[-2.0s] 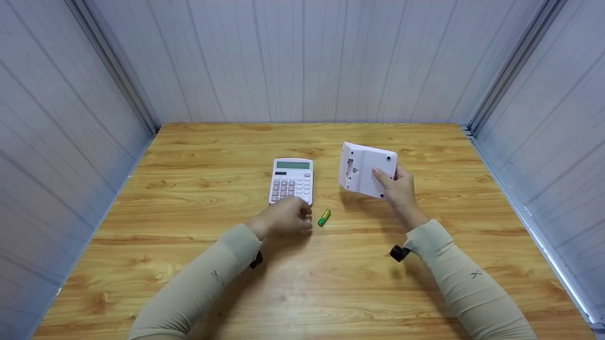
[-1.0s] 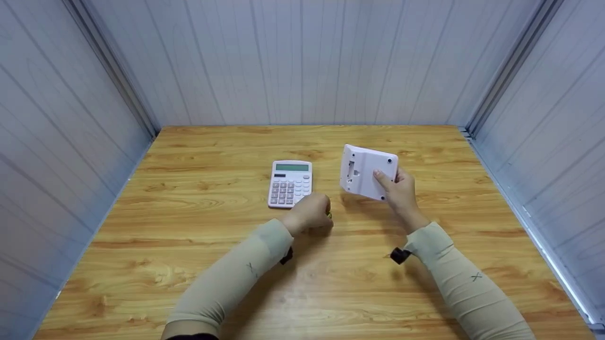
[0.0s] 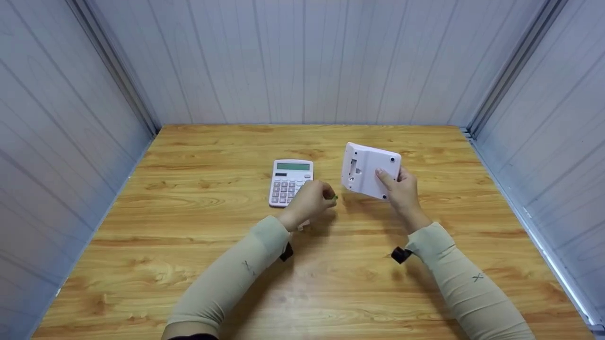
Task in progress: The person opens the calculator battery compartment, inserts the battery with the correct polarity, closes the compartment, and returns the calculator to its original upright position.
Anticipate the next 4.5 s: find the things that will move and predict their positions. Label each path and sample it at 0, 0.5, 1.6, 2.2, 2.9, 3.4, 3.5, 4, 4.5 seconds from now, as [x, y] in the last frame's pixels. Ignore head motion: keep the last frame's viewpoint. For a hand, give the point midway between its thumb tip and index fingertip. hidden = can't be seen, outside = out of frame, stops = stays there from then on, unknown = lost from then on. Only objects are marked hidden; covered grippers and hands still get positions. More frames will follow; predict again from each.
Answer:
pale pink calculator: [371, 171] [371, 170] [369, 171] [368, 171] [362, 171] [361, 171] [362, 171] [360, 173] [358, 173]
green battery: [334, 198] [334, 188] [333, 181] [340, 176] stops
left hand: [332, 200] [335, 190] [326, 181] [338, 178] [339, 172] [338, 172] [338, 172] [334, 167] [333, 167]

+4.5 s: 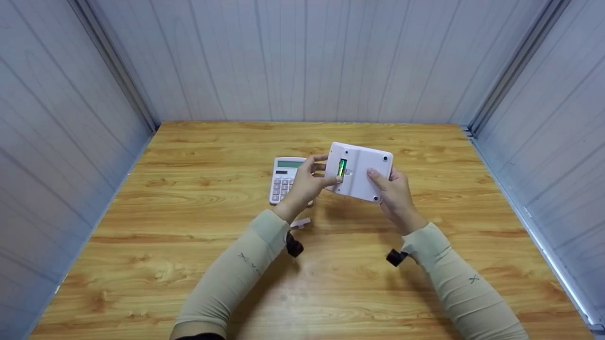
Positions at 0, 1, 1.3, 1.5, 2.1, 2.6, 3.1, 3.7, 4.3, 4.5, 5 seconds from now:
pale pink battery cover: [301, 223] [301, 223] [301, 223] [301, 223] [301, 223] [304, 222] [307, 214] [317, 190] [330, 175] [335, 173] [339, 172]
left hand: [334, 165] [322, 184] [315, 193] [313, 198] [306, 218] [301, 226] [305, 217] [320, 193] [331, 176] [335, 174] [340, 171]

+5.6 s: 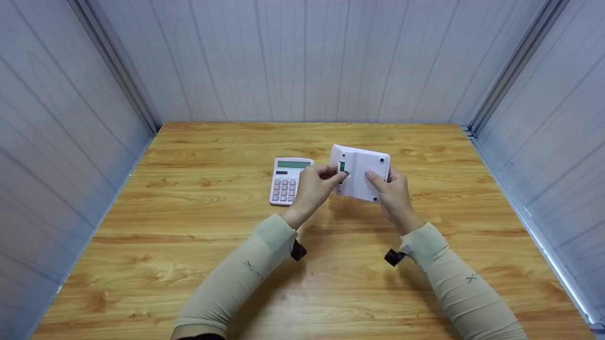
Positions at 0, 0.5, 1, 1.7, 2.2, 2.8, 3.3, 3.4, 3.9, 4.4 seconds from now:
pale pink calculator: [359, 173] [361, 173] [360, 173] [358, 174] [359, 173] [353, 169] [353, 173] [352, 172] [351, 173] [346, 174]
left hand: [342, 170] [343, 172] [333, 163] [335, 167] [327, 161] [326, 157] [333, 162] [332, 163] [330, 165] [323, 163]
right hand: [365, 165] [366, 165] [365, 166] [363, 167] [362, 169] [353, 173] [352, 179] stops

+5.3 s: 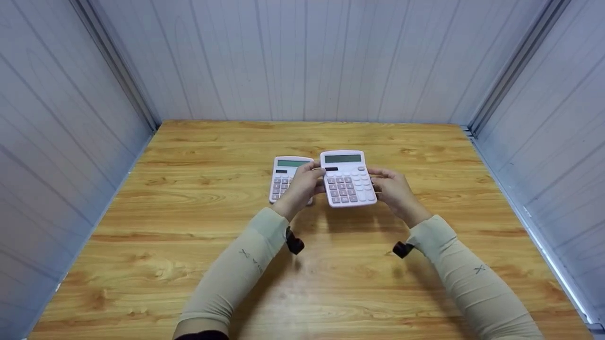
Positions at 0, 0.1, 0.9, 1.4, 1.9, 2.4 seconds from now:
left hand: [324, 166] [324, 166] [327, 166] [330, 173] [332, 179] [332, 180]

